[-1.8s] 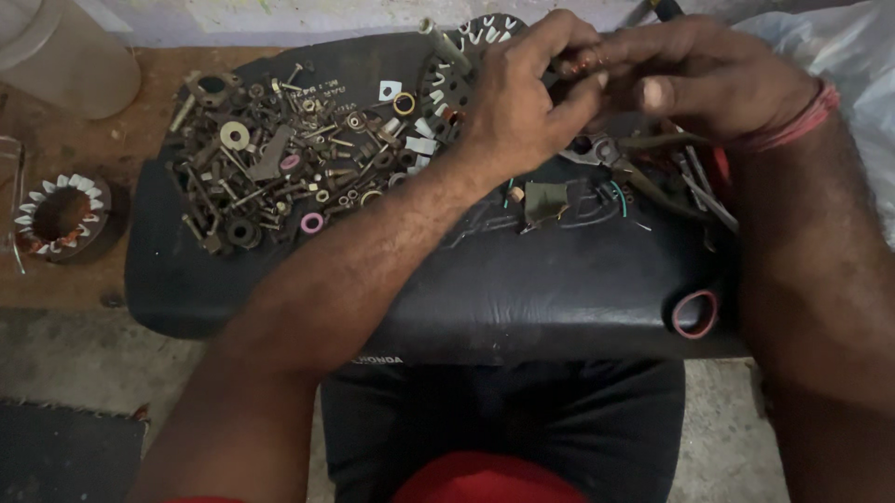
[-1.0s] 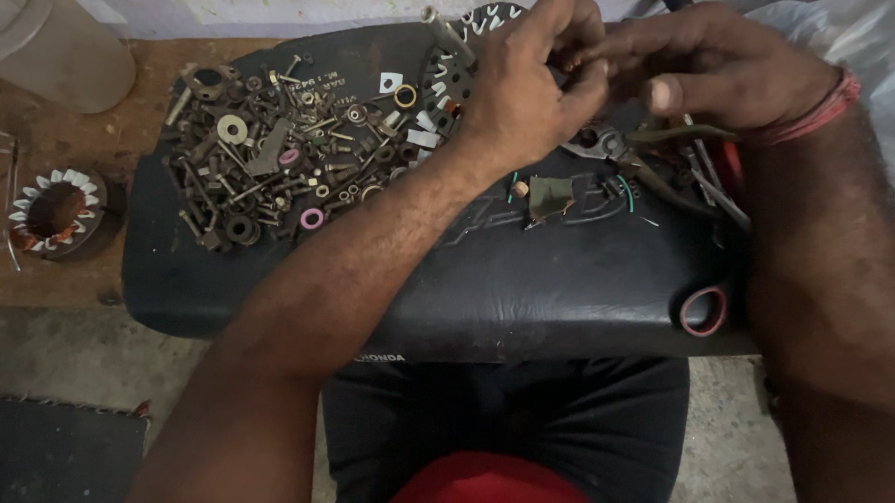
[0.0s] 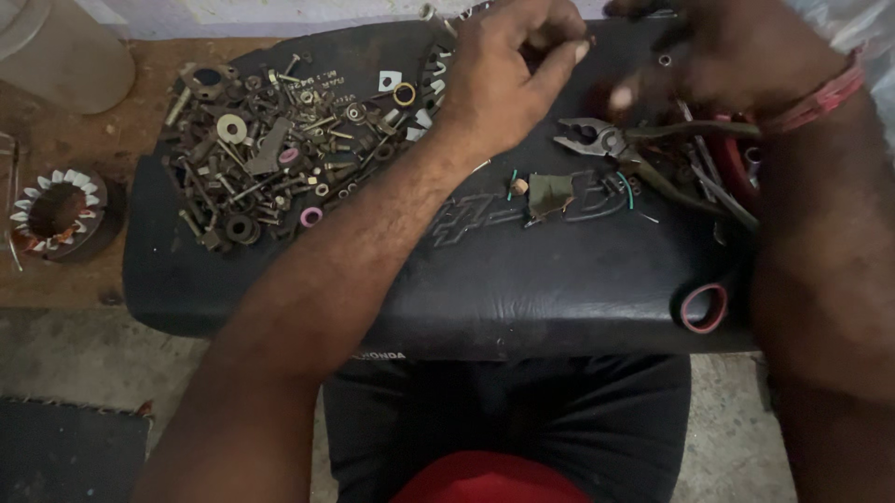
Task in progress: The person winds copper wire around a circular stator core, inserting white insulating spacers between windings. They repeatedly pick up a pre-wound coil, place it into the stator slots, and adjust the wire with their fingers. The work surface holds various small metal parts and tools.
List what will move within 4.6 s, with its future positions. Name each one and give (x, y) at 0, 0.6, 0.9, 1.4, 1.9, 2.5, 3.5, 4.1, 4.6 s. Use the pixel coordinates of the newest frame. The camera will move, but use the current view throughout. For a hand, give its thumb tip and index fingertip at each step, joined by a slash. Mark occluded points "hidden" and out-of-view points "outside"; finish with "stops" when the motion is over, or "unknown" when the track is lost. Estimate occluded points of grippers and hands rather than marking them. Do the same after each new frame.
tangled copper wire bundle: (584, 48) (602, 25) (608, 29) (577, 18) (592, 35) (629, 38) (665, 27) (638, 12) (617, 32)
left hand: (579, 45)/(574, 33) (576, 32)/(568, 19) (628, 85)/outside (603, 35)/outside (602, 49)/outside (590, 84)/(592, 15) (600, 116)/(603, 100) (612, 126)/(630, 108) (577, 40)/(588, 21)
right hand: (615, 104)/(611, 18) (608, 40)/(600, 5) (641, 16)/(626, 0) (580, 89)/outside (578, 69)/(593, 7) outside outside (652, 9)/outside (625, 34)/outside

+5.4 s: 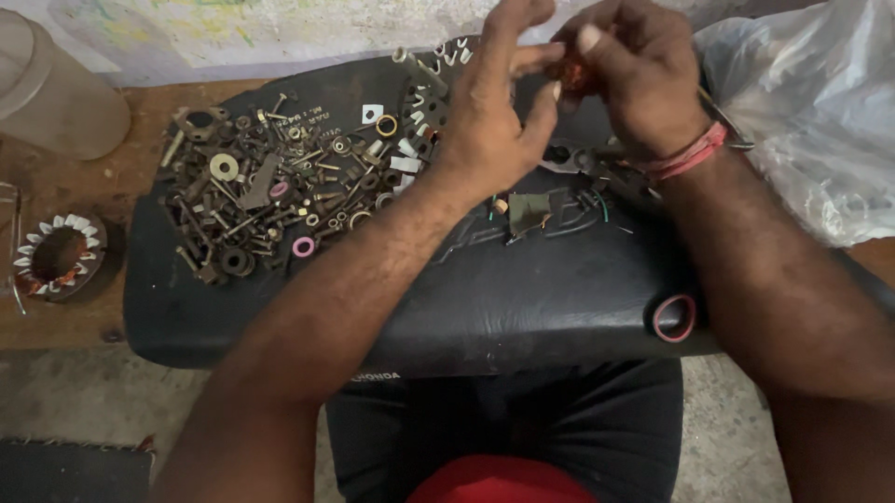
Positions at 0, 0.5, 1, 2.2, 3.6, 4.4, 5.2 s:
tangled copper wire bundle: (575, 73) (591, 64) (563, 87) hidden hidden hidden (574, 119)
left hand: (559, 93)/(542, 3) (558, 112)/(563, 86) (547, 83)/(546, 50) (468, 59)/(455, 5) (476, 42)/(463, 21) (484, 47)/(468, 49) (479, 45)/(467, 45)
right hand: (582, 37)/(570, 36) (611, 9)/(594, 35) (565, 73)/(553, 83) (559, 102)/(565, 43) (555, 132)/(541, 126) (547, 102)/(558, 91) (574, 47)/(568, 71)

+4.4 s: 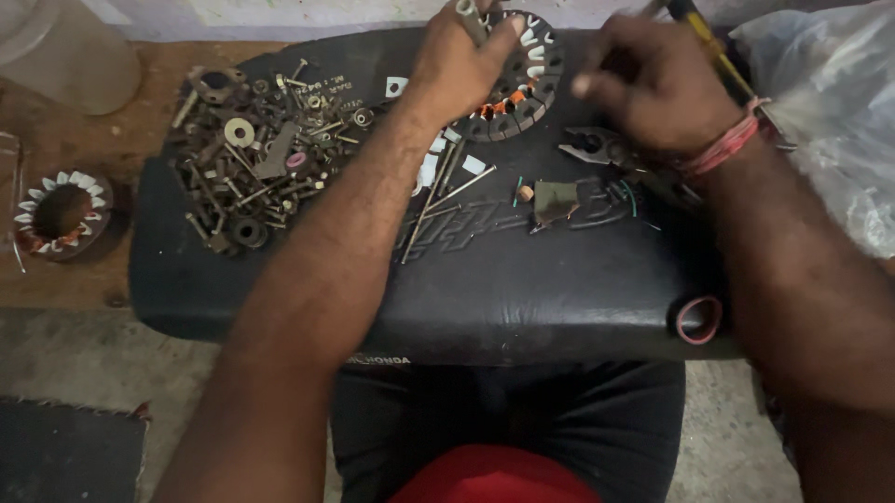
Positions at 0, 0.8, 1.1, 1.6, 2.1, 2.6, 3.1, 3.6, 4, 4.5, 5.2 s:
tangled copper wire bundle: hidden (614, 104) (605, 103) (590, 102) (593, 101) (595, 101) (602, 97) (609, 92) (605, 95) (600, 99) (596, 103)
left hand: (519, 22)/(500, 23) (513, 19)/(500, 19) (510, 16)/(503, 4) (515, 21)/outside (516, 17)/(494, 12) (521, 20)/(506, 11) (518, 20)/(509, 4) (519, 20)/(510, 2) (516, 18)/(502, 14) (519, 23)/(495, 36) (519, 27)/(501, 18)
right hand: (584, 85)/(596, 74) (624, 25)/(614, 51) (565, 118)/(575, 90) (627, 26)/(607, 41) (563, 126)/(567, 99) (628, 17)/(613, 45) (559, 131)/(562, 107) (620, 18)/(614, 50) (564, 134)/(565, 113) (629, 30)/(619, 52) (573, 106)/(576, 107)

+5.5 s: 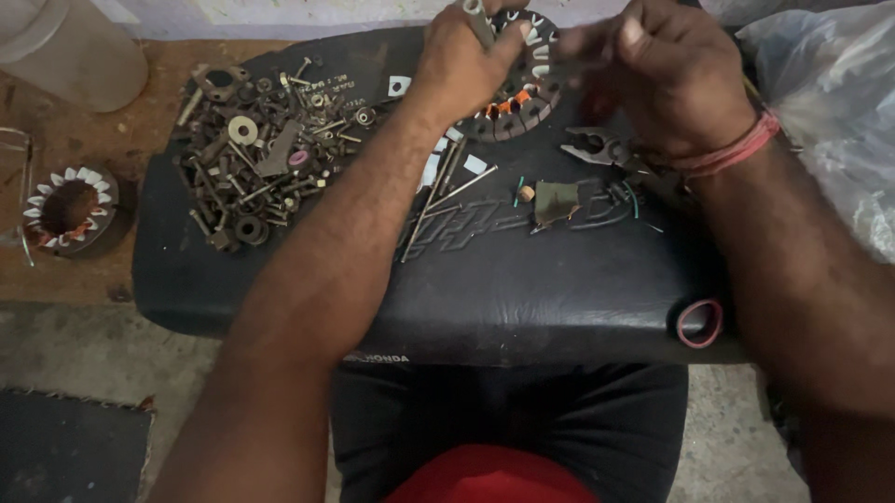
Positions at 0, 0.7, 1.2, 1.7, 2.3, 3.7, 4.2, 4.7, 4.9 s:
right hand: (624, 25)/(613, 52) (568, 128)/(574, 117) (577, 108)/(591, 91) (619, 43)/(606, 64) (597, 66)/(602, 84) (594, 114)/(600, 98) (655, 19)/(640, 22) (571, 128)/(581, 114) (580, 94)/(595, 100)

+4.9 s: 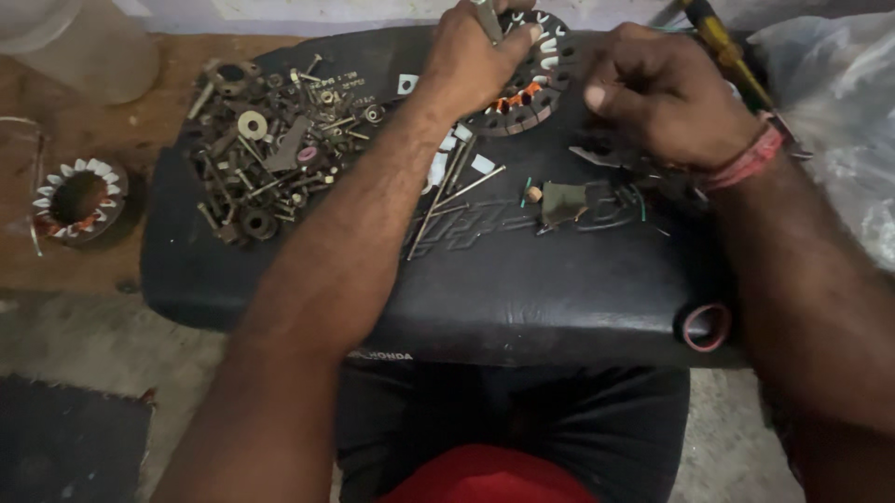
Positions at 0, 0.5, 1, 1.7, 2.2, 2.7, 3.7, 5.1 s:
tangled copper wire bundle: (618, 103) (618, 105) (618, 103) (619, 101) (618, 105) (617, 109) (610, 107) (564, 117)
right hand: (593, 95)/(607, 102) (670, 25)/(669, 34) (585, 140)/(599, 133) outside/(681, 27) (595, 96)/(597, 104) (644, 13)/(625, 43) (660, 7)/(642, 36) (574, 127)/(569, 103)

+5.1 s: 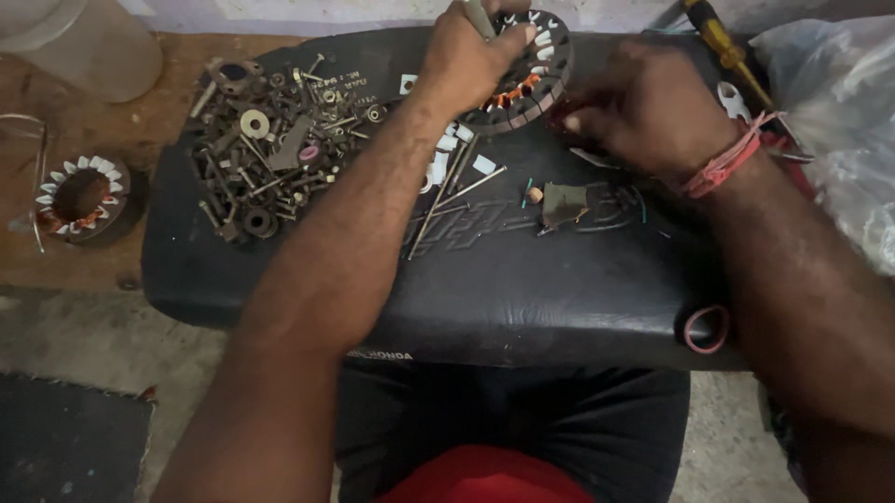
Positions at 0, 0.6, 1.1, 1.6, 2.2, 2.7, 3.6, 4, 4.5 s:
tangled copper wire bundle: (566, 115) (541, 140) stops
left hand: (530, 30)/(523, 3) (544, 39)/(538, 6) (533, 33)/(530, 7) (535, 37)/(533, 6) (533, 30)/(525, 1) (534, 38)/(531, 6) (533, 35)/(530, 5) (539, 40)/(532, 4) (543, 43)/(537, 9)
right hand: (576, 125)/(571, 101) (681, 11)/(663, 27) (583, 102)/(597, 68) (591, 97)/(607, 85) (620, 88)/(611, 98) (639, 17)/(630, 43) (616, 31)/(606, 45) (574, 136)/(574, 122) (587, 117)/(607, 85)

